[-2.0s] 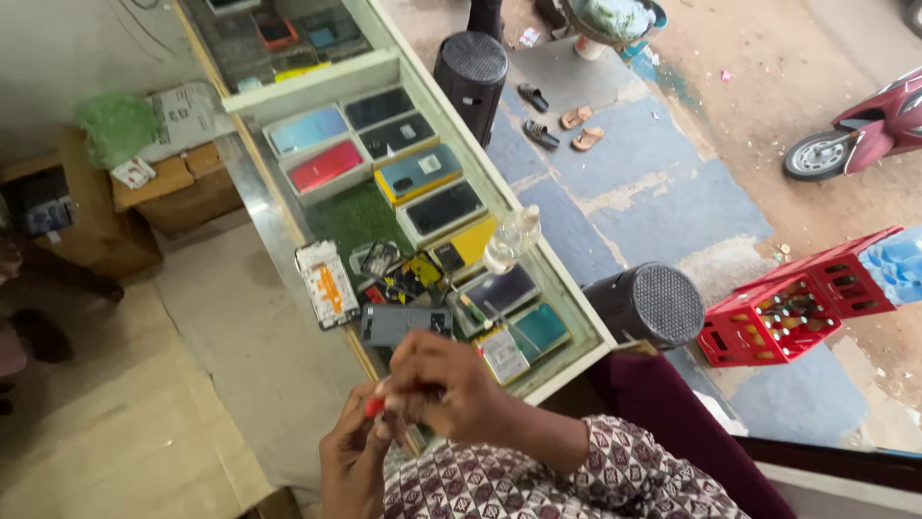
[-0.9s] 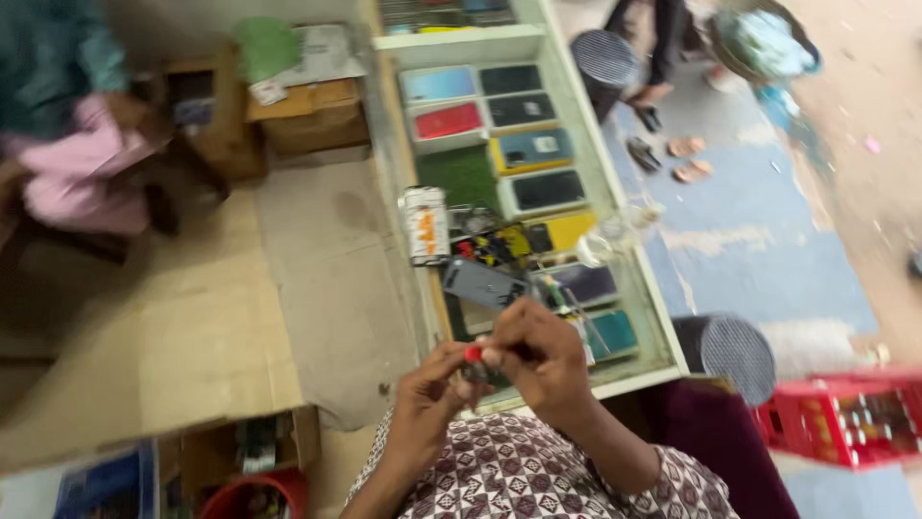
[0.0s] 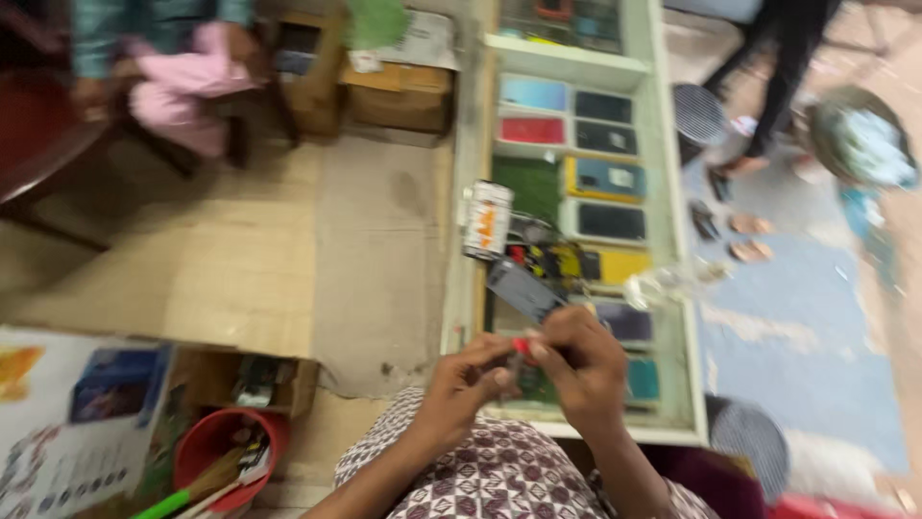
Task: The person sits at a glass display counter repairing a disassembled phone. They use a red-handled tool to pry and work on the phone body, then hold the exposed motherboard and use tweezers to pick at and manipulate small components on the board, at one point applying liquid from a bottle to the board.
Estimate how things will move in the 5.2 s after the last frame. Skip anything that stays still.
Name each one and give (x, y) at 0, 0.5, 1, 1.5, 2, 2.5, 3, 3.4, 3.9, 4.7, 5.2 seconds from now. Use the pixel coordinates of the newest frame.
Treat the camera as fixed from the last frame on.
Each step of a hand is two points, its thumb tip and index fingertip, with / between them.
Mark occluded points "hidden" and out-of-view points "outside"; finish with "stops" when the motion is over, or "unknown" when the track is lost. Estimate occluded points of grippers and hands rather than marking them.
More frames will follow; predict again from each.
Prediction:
red toothbrush: (539, 347) (539, 295) (534, 267) (574, 266) (556, 273) (551, 278) (520, 308) (520, 313) (535, 321) (531, 357) (591, 353)
phone motherboard: (513, 373) (521, 318) (516, 296) (500, 313) (494, 307) (499, 314) (489, 334) (487, 333) (478, 344) (479, 361) (531, 363)
left hand: (512, 374)/(527, 343) (519, 319)/(534, 300) (512, 296)/(527, 301) (474, 286)/(520, 297) (471, 275)/(521, 290) (478, 285)/(522, 297) (477, 293)/(502, 330) (471, 287)/(496, 319) (468, 307)/(482, 338) (475, 331)/(495, 348) (528, 336)/(548, 355)
right hand: (529, 345)/(537, 344) (536, 294)/(540, 290) (534, 263)/(547, 269) (565, 254)/(568, 263) (555, 270)/(556, 269) (550, 275)/(549, 273) (511, 307)/(513, 301) (513, 307)/(518, 301) (516, 317)/(524, 317) (515, 345)/(522, 341) (577, 341)/(586, 337)

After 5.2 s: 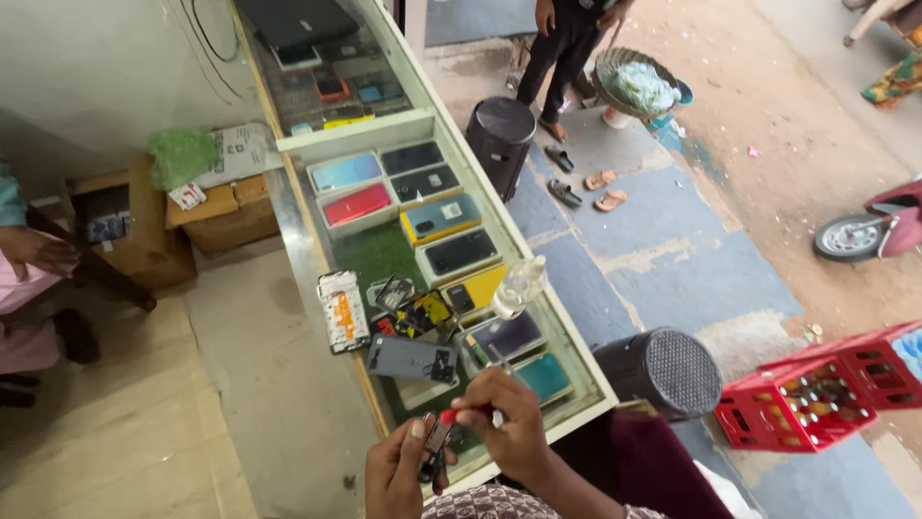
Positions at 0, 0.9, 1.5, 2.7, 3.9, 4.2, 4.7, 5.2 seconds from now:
red toothbrush: (468, 417) (569, 367) (578, 333) (510, 363) (589, 280) (571, 258) (555, 253) (556, 245)
phone motherboard: (432, 447) (523, 402) (529, 371) (447, 389) (481, 427) (471, 424) (461, 434) (432, 422)
left hand: (416, 424)/(447, 427) (508, 388)/(520, 382) (513, 358)/(523, 351) (427, 396)/(441, 366) (465, 431)/(485, 396) (459, 434)/(480, 401) (443, 444)/(469, 415) (411, 426)/(441, 396)
right hand: (451, 412)/(458, 403) (560, 371)/(566, 363) (567, 333)/(570, 327) (502, 364)/(504, 357) (556, 241)/(546, 237) (537, 244)/(531, 247) (536, 258)/(527, 250) (532, 247)/(541, 248)

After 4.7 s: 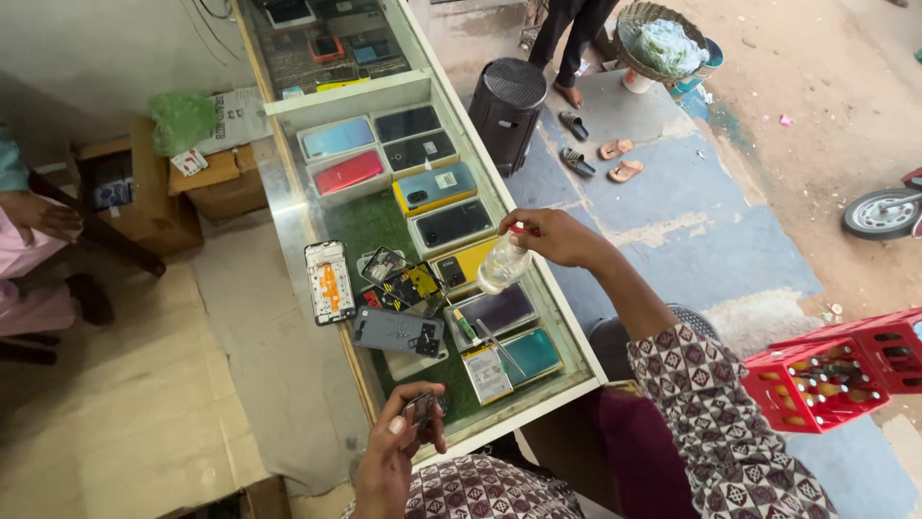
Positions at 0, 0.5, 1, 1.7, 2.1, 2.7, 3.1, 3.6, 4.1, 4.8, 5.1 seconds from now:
red toothbrush: (536, 235) (539, 226) (541, 215) (532, 219) (527, 219) (511, 385) (480, 429) (485, 404) (433, 409) (413, 366) (427, 368)
phone motherboard: (424, 412) (400, 399) (401, 390) (388, 378) (386, 389) (364, 424) (360, 445) (398, 447) (416, 430) (401, 399) (403, 398)
left hand: (402, 422)/(435, 393) (376, 403)/(412, 374) (377, 388)/(415, 365) (364, 375)/(402, 353) (365, 384)/(402, 363) (324, 424)/(358, 385) (325, 457)/(350, 398) (376, 475)/(391, 400) (408, 444)/(407, 395) (385, 405)/(406, 384) (388, 404)/(403, 372)
right hand: (516, 239)/(508, 230) (513, 227)/(524, 228) (522, 214)/(511, 201) (511, 233)/(504, 233) (513, 233)/(508, 228) (519, 316)/(508, 326) (486, 392)/(466, 423) (502, 396)/(489, 412) (433, 401)/(449, 412) (420, 364)/(442, 380) (425, 361)/(452, 382)

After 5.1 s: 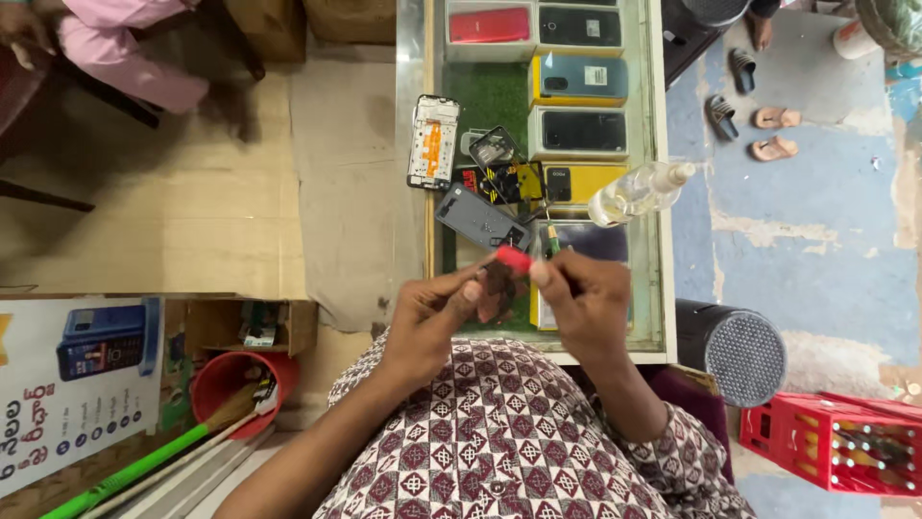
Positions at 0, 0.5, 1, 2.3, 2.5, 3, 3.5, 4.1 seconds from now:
red toothbrush: (536, 271) (579, 259) (538, 256) (598, 265) (609, 278) (600, 284) stops
phone motherboard: (494, 288) (479, 280) (482, 286) (473, 300) (460, 310) (484, 333) (490, 349) (492, 348)
left hand: (479, 288)/(501, 264) (456, 258)/(490, 259) (461, 265)/(491, 269) (449, 281)/(478, 278) (444, 302)/(465, 295) (468, 321)/(487, 311) (465, 339)/(491, 322) (477, 346)/(493, 322)
right hand: (532, 262)/(544, 294) (580, 252)/(579, 283) (532, 251)/(546, 283) (597, 279)/(600, 270) (606, 285)/(609, 266) (534, 339)/(527, 349) (524, 350)/(523, 361) (524, 352)/(521, 360)

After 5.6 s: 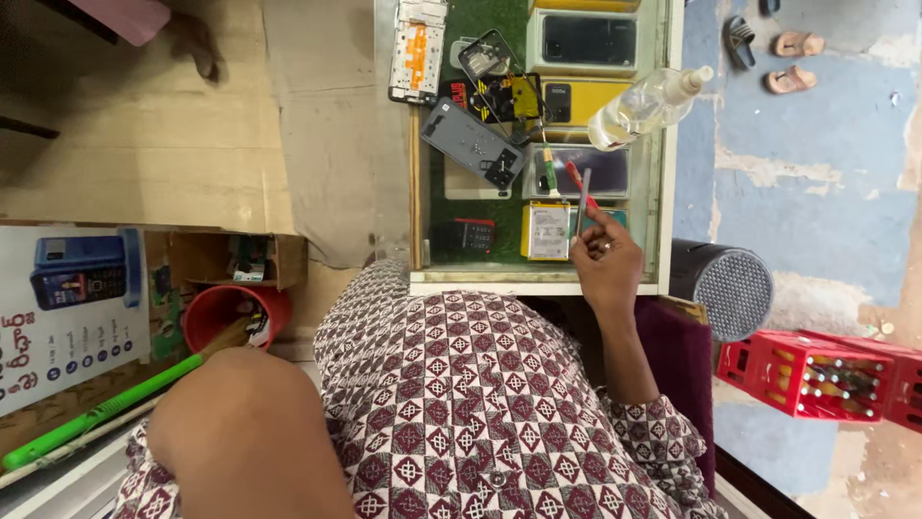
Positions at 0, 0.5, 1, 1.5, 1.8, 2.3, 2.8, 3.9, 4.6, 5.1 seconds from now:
phone motherboard: hidden hidden (511, 240) (511, 253) (482, 247) (488, 232) (496, 210) (450, 227) (427, 174) (434, 158)
metal tweezers: (582, 203) (598, 242) (649, 253) (682, 279) (653, 282) (631, 287) (663, 250) (636, 241) (550, 180) (532, 132)
right hand: (575, 240)/(587, 209) (584, 246)/(594, 236) (618, 251)/(629, 239) (597, 257)/(612, 248) (569, 267)/(574, 254) (551, 268)/(553, 257) (586, 236)/(592, 223) (533, 234)/(541, 227) (526, 189)/(542, 179) (513, 166)/(533, 154)

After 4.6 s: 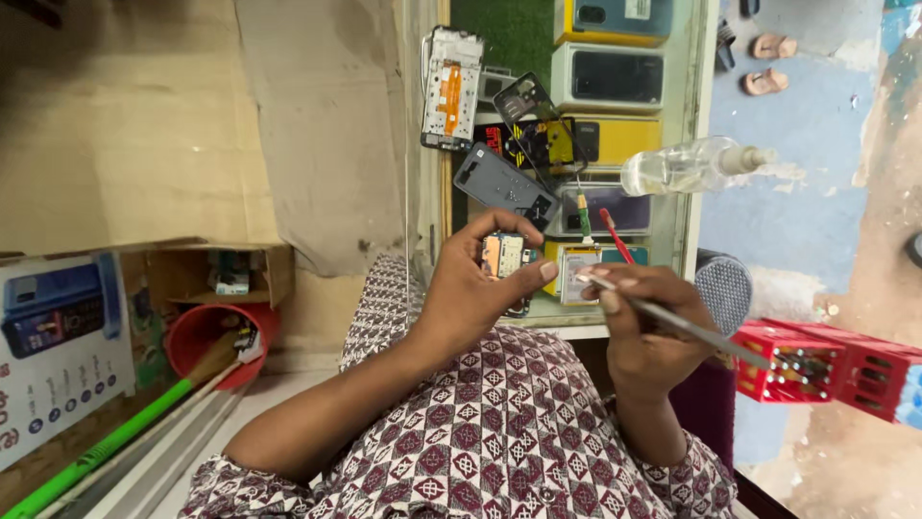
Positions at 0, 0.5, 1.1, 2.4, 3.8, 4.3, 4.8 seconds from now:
phone motherboard: (507, 265) (510, 246) (537, 257) (546, 266) stops
metal tweezers: (674, 320) (649, 275) (655, 293) (661, 300) (671, 294) stops
left hand: (553, 269)/(537, 243) (542, 245)/(536, 218) (557, 256)/(566, 226) (564, 255)/(575, 239) (572, 258)/(579, 241) stops
right hand: (611, 287)/(629, 280) (590, 256)/(609, 244) (599, 268)/(610, 255) (604, 269)/(618, 259) (621, 277)/(643, 261) (630, 280)/(649, 262) (632, 282)/(652, 263)

